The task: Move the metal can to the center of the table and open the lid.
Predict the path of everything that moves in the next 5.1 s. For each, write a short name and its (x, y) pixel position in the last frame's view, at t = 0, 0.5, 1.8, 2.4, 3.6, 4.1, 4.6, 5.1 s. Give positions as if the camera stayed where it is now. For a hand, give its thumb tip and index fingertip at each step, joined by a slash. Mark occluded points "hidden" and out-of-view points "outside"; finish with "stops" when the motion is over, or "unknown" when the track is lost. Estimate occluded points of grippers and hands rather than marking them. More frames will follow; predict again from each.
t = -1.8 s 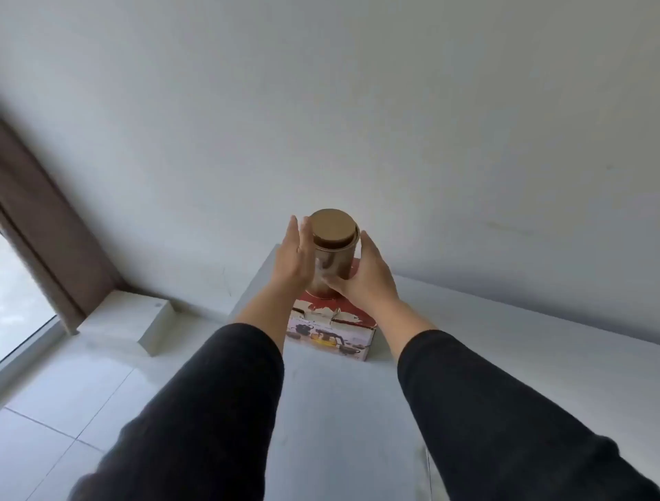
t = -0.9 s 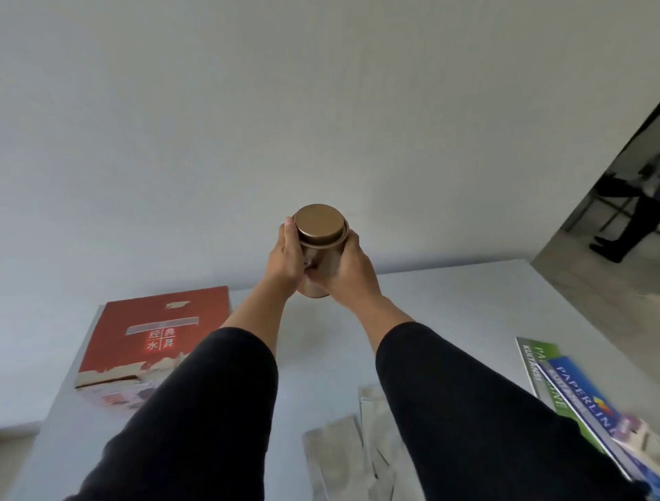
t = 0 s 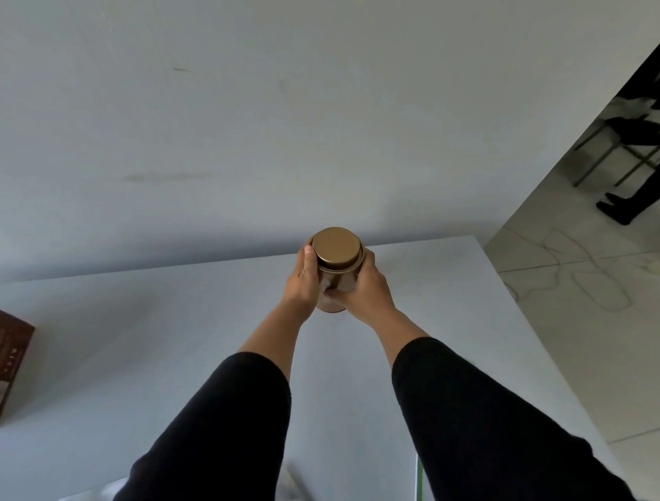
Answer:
round metal can lid: (336, 248) (334, 252) (330, 249) (331, 251) (350, 289) (343, 336) (338, 333) (335, 330)
left hand: (309, 244)/(320, 239) (311, 248)/(319, 240) (356, 277)/(316, 239) (356, 280)/(321, 244) (324, 280)/(328, 276) (317, 338)/(327, 348) (313, 335)/(320, 347) (296, 326)/(296, 325)
right hand: (322, 291)/(354, 247) (323, 292)/(350, 250) (316, 262)/(340, 236) (318, 267)/(334, 236) (375, 267)/(357, 289) (354, 342)/(353, 341) (353, 342)/(353, 342) (364, 326)/(378, 319)

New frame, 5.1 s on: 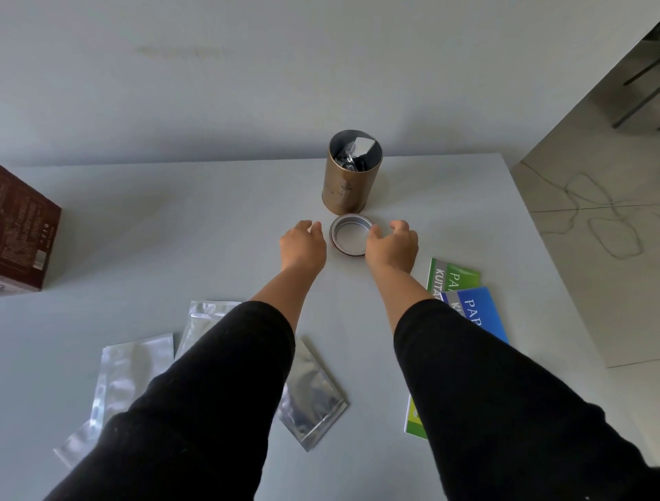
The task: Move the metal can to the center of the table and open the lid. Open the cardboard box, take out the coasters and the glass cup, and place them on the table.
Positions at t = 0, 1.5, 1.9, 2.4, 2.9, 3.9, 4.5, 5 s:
red printed cardboard box: (26, 229) (3, 217) (11, 217) (5, 219) outside outside outside outside
left hand: (313, 221)/(312, 224) outside outside outside outside outside outside outside
right hand: (380, 225)/(393, 222) outside outside outside outside outside outside outside

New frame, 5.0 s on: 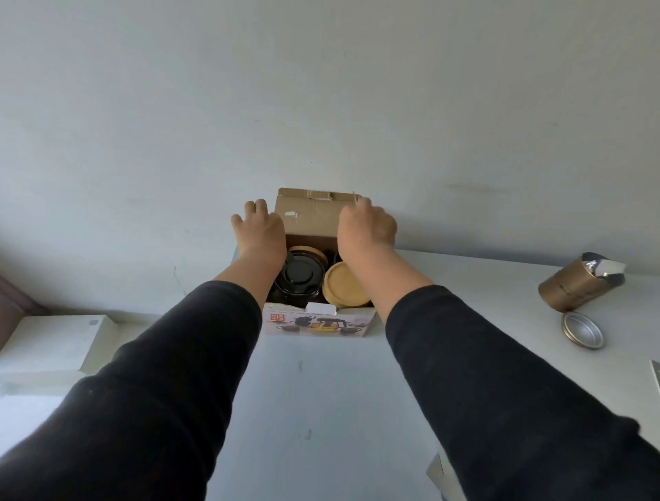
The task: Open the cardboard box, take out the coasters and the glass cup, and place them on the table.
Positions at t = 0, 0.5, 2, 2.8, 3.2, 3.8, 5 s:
round wooden coaster: (307, 253) (307, 253) (318, 254) (296, 250) (291, 249) (315, 236) (453, 288)
round wooden coaster: (308, 249) (308, 249) (319, 251) hidden hidden (317, 241) (457, 290)
round wooden coaster: (348, 284) (348, 284) (342, 282) (341, 283) (342, 282) (344, 278) (503, 304)
round wooden coaster: (348, 288) (348, 288) (342, 285) (340, 285) (342, 284) (343, 281) (501, 307)
left hand: (270, 241)/(268, 224) (275, 285)/(263, 263) (312, 252)/(306, 242) (319, 248)/(314, 246) (317, 245)/(315, 245) (307, 226)/(304, 224) (444, 276)/(438, 266)
right hand: (355, 227)/(354, 214) (374, 295)/(396, 272) (327, 302)/(342, 259) (324, 302)/(340, 259) (332, 307)/(341, 258) (332, 303)/(345, 256) (488, 320)/(509, 286)

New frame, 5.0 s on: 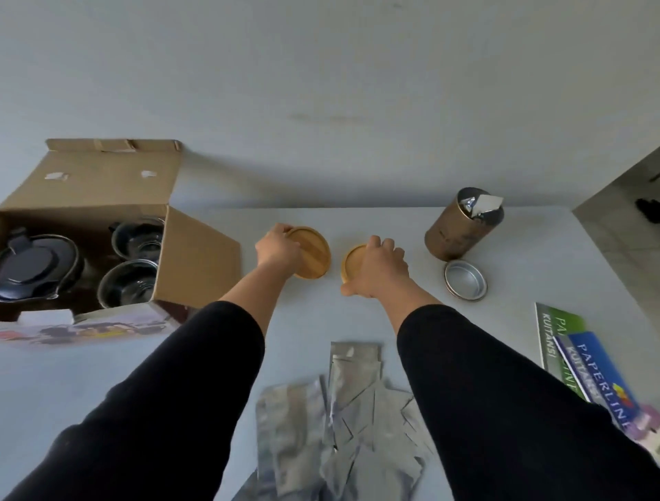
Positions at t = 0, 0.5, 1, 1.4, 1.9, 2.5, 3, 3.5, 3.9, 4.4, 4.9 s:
round wooden coaster: (307, 252) (325, 250) (333, 246) (327, 238) (326, 238) stops
round wooden coaster: (308, 255) (327, 252) (335, 248) (329, 240) stops
round wooden coaster: (363, 265) (379, 253) (377, 248) (374, 239) (375, 238) (380, 236) stops
round wooden coaster: (362, 269) (379, 255) (377, 250) (373, 241) (375, 240) stops
glass cup with black handle: (129, 286) (129, 286) (129, 286) (129, 286) (129, 286) (129, 286) (129, 286) (129, 286) (135, 288) (138, 285) (111, 271)
glass cup with black handle: (140, 239) (140, 239) (140, 239) (140, 239) (140, 239) (140, 239) (140, 239) (140, 239) (132, 240) (130, 236) (110, 214)
left hand: (290, 240)/(288, 226) (312, 239)/(308, 224) (358, 264)/(335, 227) (349, 254)/(334, 220) (345, 253)/(333, 220) (337, 242)/(314, 201) (122, 237)/(126, 209) (75, 292)/(96, 288) (97, 292)/(124, 284) (104, 292)/(130, 287) (87, 281)/(107, 273)
right hand: (342, 289)/(373, 242) (364, 272)/(384, 235) (370, 268)/(367, 231) (362, 255)/(356, 225) (369, 256)/(360, 223) (340, 240)/(350, 200) (203, 259)/(221, 231) (134, 256)/(127, 251) (113, 251)/(137, 237) (117, 238)/(135, 237) (85, 214)/(112, 215)

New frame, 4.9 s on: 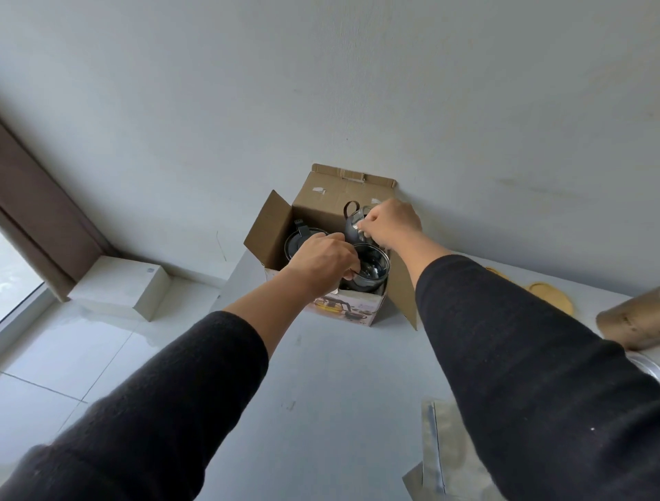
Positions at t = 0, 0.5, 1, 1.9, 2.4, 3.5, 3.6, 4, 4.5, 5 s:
round wooden coaster: (496, 273) (496, 273) (496, 273) (496, 273) (496, 273) (499, 279) (502, 281) (502, 312) (494, 321) (497, 320)
round wooden coaster: (551, 297) (551, 297) (551, 297) (551, 297) (551, 297) (544, 296) (546, 299) (552, 329) (544, 337) (553, 338)
glass cup with black handle: (366, 265) (435, 287) (518, 346) (494, 364) stops
glass cup with black handle: (363, 225) (474, 242) (585, 359) (568, 386) stops
left hand: (356, 268)/(364, 266) (401, 295)/(410, 297) (486, 362)/(503, 365) (465, 368)/(477, 374) (515, 332)/(509, 318) (512, 303)/(490, 254) (515, 304)/(493, 254) (517, 335)/(498, 292) (509, 351)/(481, 307) (528, 325)/(491, 308)
right hand: (357, 223)/(365, 226) (474, 236)/(482, 238) (585, 351)/(586, 356) (566, 387)/(569, 396) (563, 335)/(569, 337) (533, 312)/(555, 274) (535, 314)/(562, 278) (538, 340)/(573, 308) (527, 350)/(563, 329) (548, 344)/(583, 330)

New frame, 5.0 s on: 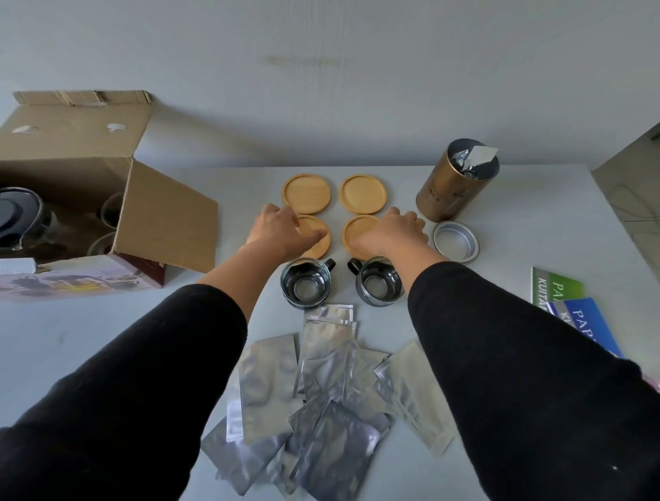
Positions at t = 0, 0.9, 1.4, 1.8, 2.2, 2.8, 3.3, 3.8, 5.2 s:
glass cup with black handle: (306, 282) (307, 248) (302, 178) (307, 184) stops
glass cup with black handle: (378, 281) (381, 258) (368, 180) stops
glass cup with black handle: (112, 211) (112, 211) (112, 211) (112, 211) (112, 211) (112, 211) (112, 211) (115, 210) (95, 211)
left hand: (326, 230)/(297, 222) (323, 263)/(309, 217) (315, 185)/(301, 158) (319, 193)/(308, 157) (320, 186)/(303, 145) (67, 164)/(75, 167) (78, 248)/(115, 236) (86, 244)/(99, 253) (69, 254)/(96, 247)
right hand: (356, 243)/(393, 216) (372, 271)/(389, 228) (360, 184)/(374, 155) (353, 191)/(371, 160) (351, 176)/(370, 142) (162, 163)/(172, 149) (106, 189)/(102, 188) (130, 199)/(133, 205) (135, 213)/(114, 216)

